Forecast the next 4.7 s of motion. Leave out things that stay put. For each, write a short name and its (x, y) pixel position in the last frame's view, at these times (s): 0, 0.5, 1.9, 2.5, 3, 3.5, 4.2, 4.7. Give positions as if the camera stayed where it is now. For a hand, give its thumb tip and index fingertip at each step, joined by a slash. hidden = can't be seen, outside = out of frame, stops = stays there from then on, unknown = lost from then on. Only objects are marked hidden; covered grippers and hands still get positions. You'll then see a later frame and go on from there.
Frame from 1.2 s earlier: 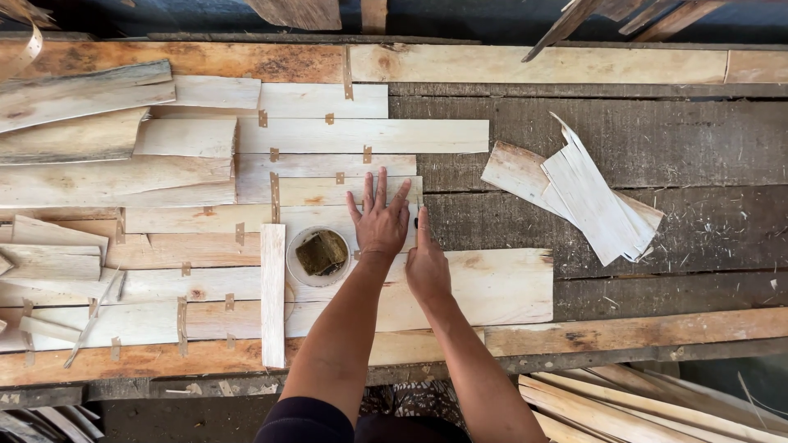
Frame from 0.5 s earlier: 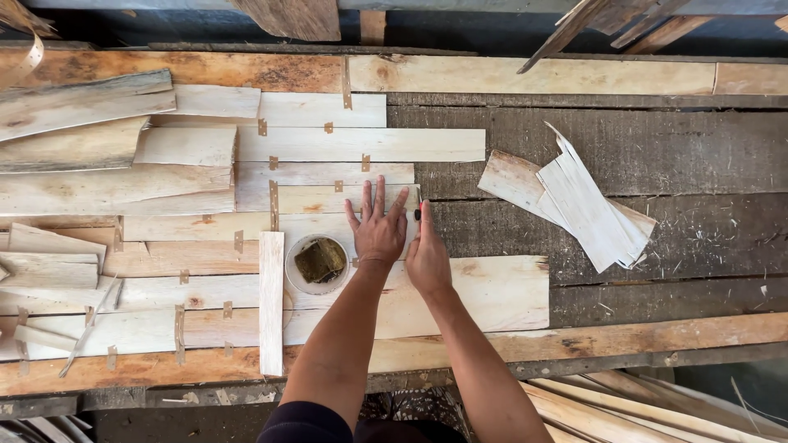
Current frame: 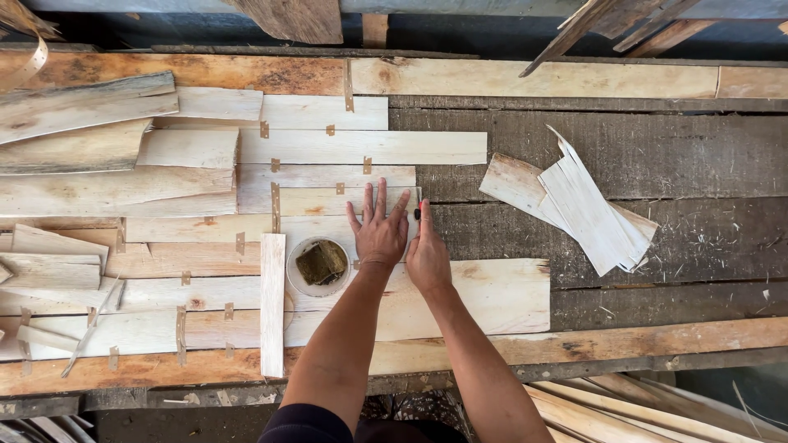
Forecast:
right hand: (417, 235)/(431, 199) (415, 233)/(430, 194) (419, 229)/(431, 200) (423, 228)/(433, 192) (421, 225)/(433, 193) (426, 238)/(438, 199) (420, 224)/(432, 192) (429, 248)/(441, 209)

